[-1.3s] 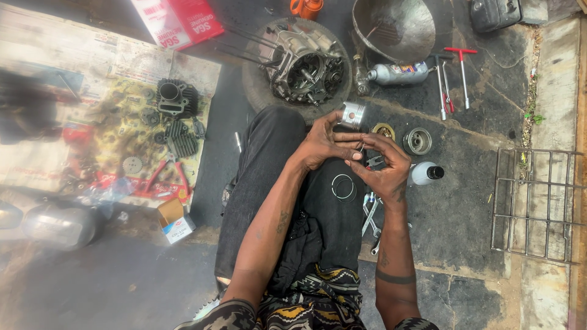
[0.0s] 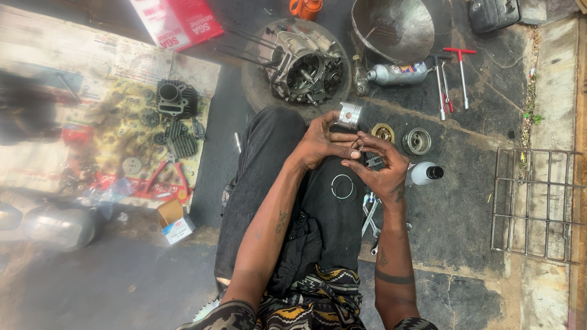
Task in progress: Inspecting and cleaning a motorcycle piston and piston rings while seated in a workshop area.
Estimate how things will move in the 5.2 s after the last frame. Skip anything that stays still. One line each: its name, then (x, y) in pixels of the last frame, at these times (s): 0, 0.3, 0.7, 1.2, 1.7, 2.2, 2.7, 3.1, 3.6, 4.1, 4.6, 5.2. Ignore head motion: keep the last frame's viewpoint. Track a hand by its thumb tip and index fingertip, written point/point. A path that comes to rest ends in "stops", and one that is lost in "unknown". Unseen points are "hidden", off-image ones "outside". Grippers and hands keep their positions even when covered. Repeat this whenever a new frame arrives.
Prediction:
silver piston: (349, 116) (349, 116) (349, 116) (351, 116) (351, 121) (338, 105) (339, 103) (342, 105) (349, 110) stops
thin dark piston ring: (358, 145) (358, 145) (358, 145) (359, 148) (356, 153) (357, 134) (356, 136) (358, 133) (369, 131) (366, 124) (361, 122) (359, 122)
left hand: (355, 154)/(352, 117) (354, 152)/(352, 118) (354, 153)/(352, 118) (353, 155)/(352, 116) (348, 158)/(349, 119) (343, 120)/(343, 110) (333, 109)/(343, 107) (339, 114)/(345, 108) (350, 120)/(352, 113) stops
right hand: (345, 162)/(363, 137) (346, 162)/(364, 137) (346, 162)/(365, 137) (351, 164)/(368, 143) (346, 167)/(358, 145) (336, 175)/(345, 152) (336, 186)/(339, 162) (356, 159)/(359, 147) (379, 137)/(385, 129) (366, 133)/(370, 126) (359, 134)/(363, 126) (358, 135)/(362, 128)

